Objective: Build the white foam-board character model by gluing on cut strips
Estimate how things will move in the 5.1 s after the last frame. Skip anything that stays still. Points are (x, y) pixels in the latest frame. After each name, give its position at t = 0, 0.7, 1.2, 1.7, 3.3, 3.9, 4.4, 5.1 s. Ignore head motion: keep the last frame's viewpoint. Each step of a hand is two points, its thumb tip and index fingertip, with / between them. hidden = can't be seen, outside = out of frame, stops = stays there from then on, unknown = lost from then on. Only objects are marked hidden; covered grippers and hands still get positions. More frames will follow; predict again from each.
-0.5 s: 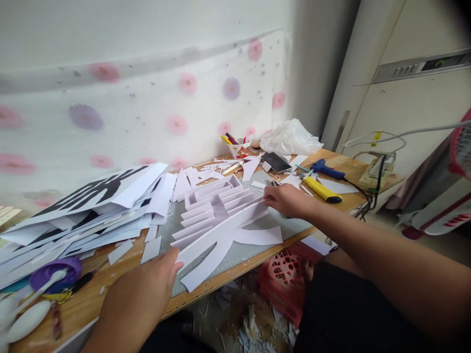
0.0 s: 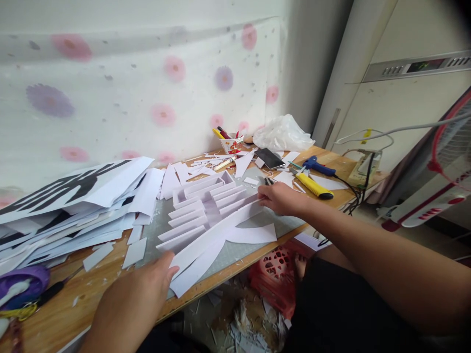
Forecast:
long white foam-board strip: (180, 261) (179, 259) (185, 255) (189, 250) (200, 233) (197, 240) (136, 291) (132, 295)
black utility knife: (269, 181) (269, 181) (269, 181) (269, 181) (278, 197) (290, 189) (271, 207) (270, 201)
left hand: (169, 266)/(164, 280) (166, 265)/(162, 276) (175, 263)/(176, 265) unknown
right hand: (262, 203)/(261, 202) (261, 204)/(259, 204) (262, 205)/(260, 205) (262, 205)/(260, 205) (283, 194)/(271, 198) (291, 198)/(280, 188) (255, 218)/(261, 206) (265, 215)/(260, 197)

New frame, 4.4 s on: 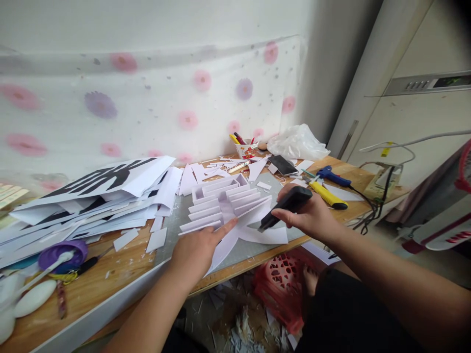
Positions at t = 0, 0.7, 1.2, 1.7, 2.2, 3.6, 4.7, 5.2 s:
long white foam-board strip: (162, 269) (157, 271) (158, 275) (158, 274) (156, 273) (225, 262) hidden hidden
black utility knife: (287, 206) (286, 201) (280, 203) (268, 208) (267, 211) (287, 204) stops
left hand: (204, 241)/(234, 219) (203, 242)/(234, 219) (210, 240)/(234, 218) (211, 240)/(234, 218) (210, 240)/(235, 218) (208, 270)/(240, 221) unknown
right hand: (272, 215)/(278, 205) (281, 213)/(277, 197) (265, 211)/(271, 203) (255, 213)/(263, 210) (253, 215)/(261, 214) (308, 192)/(307, 172) (386, 236)/(305, 185) (267, 231)/(256, 209)

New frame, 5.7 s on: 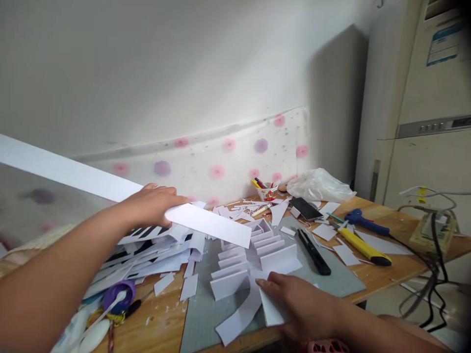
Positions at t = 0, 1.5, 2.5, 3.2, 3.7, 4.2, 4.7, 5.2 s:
small white foam-board rectangle: (271, 306) (255, 322) (261, 324) (256, 322) (255, 324) (254, 325) (249, 321) (258, 347)
black utility knife: (314, 252) (315, 257) (292, 297) (293, 319) (291, 305) (290, 320) (300, 301) (291, 325)
right hand: (287, 344)/(257, 286) (295, 246)/(297, 238) (291, 318)/(277, 289) (293, 344)/(281, 313) (289, 330)/(285, 312) (287, 345)/(283, 323) (290, 321)/(292, 312) (289, 328)/(282, 324)

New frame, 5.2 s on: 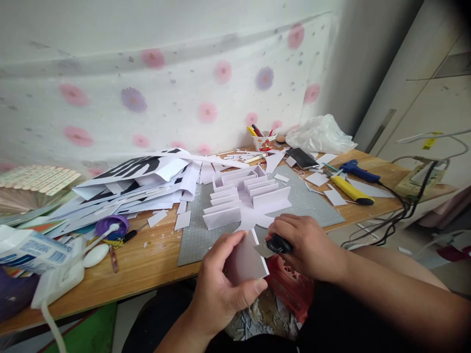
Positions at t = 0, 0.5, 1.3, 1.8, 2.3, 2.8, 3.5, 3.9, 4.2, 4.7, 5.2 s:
small white foam-board rectangle: (247, 260) (247, 265) (251, 276) (239, 276) (224, 261) (213, 260) (181, 273) (175, 275) (184, 273) (261, 226) (275, 199)
black utility knife: (278, 244) (278, 250) (278, 245) (287, 237) (314, 187) (340, 200) stops
left hand: (263, 279)/(249, 233) (263, 285)/(251, 238) (269, 306)/(256, 247) (237, 295)/(242, 242) (206, 240)/(214, 224) (197, 238)/(210, 228) (162, 253)/(187, 235) (154, 257)/(178, 236) (167, 257)/(181, 233) (267, 237)/(249, 211) (268, 212)/(260, 192)
right hand: (276, 246)/(270, 244) (280, 248)/(271, 246) (278, 244)/(272, 244) (283, 240)/(278, 236) (309, 191)/(314, 185) (248, 220)/(246, 213) (252, 267)/(242, 258) (229, 323)/(211, 281) (261, 283)/(246, 270) (281, 220)/(274, 212) (287, 195)/(286, 195)

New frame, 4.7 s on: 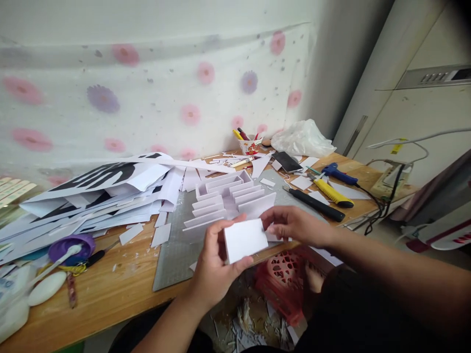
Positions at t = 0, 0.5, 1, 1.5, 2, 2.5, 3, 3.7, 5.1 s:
small white foam-board rectangle: (245, 240) (260, 207) (263, 208) (262, 209) (263, 208) (262, 209) (262, 209) (263, 210) (239, 216)
left hand: (250, 254)/(232, 225) (253, 222)/(245, 201) (244, 225)/(251, 208) (241, 226)/(249, 208) (244, 224)/(250, 208) (242, 225)/(249, 209) (241, 225)/(249, 210) (241, 225)/(249, 210) (236, 228)/(238, 229)
right hand: (266, 232)/(259, 222) (272, 202)/(271, 203) (277, 203)/(274, 202) stops

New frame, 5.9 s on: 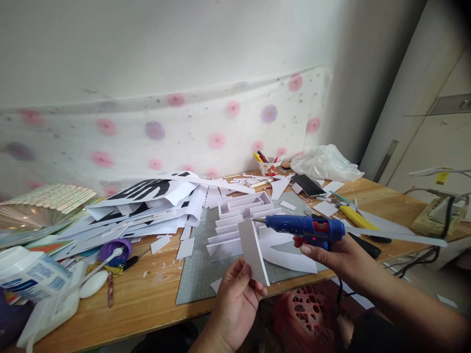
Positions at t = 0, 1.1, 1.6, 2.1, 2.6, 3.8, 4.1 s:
small white foam-board rectangle: (253, 252) (254, 254) (252, 253) (252, 253) (248, 250) (244, 247) (243, 247)
blue hot glue gun: (308, 228) (307, 229) (308, 232) (308, 234) (305, 240) (304, 244) (304, 245)
left hand: (252, 266)/(250, 267) (252, 266)/(253, 269) (250, 265)/(251, 266) (249, 266)/(251, 265) (246, 263)/(248, 264) (241, 262)/(243, 264) (241, 261)/(243, 263)
right hand: (300, 249)/(294, 243) (300, 248)/(297, 245) (301, 251)/(298, 249) (300, 254)/(298, 253) (299, 259)/(301, 262) (301, 264)/(292, 254) (301, 264)/(293, 257)

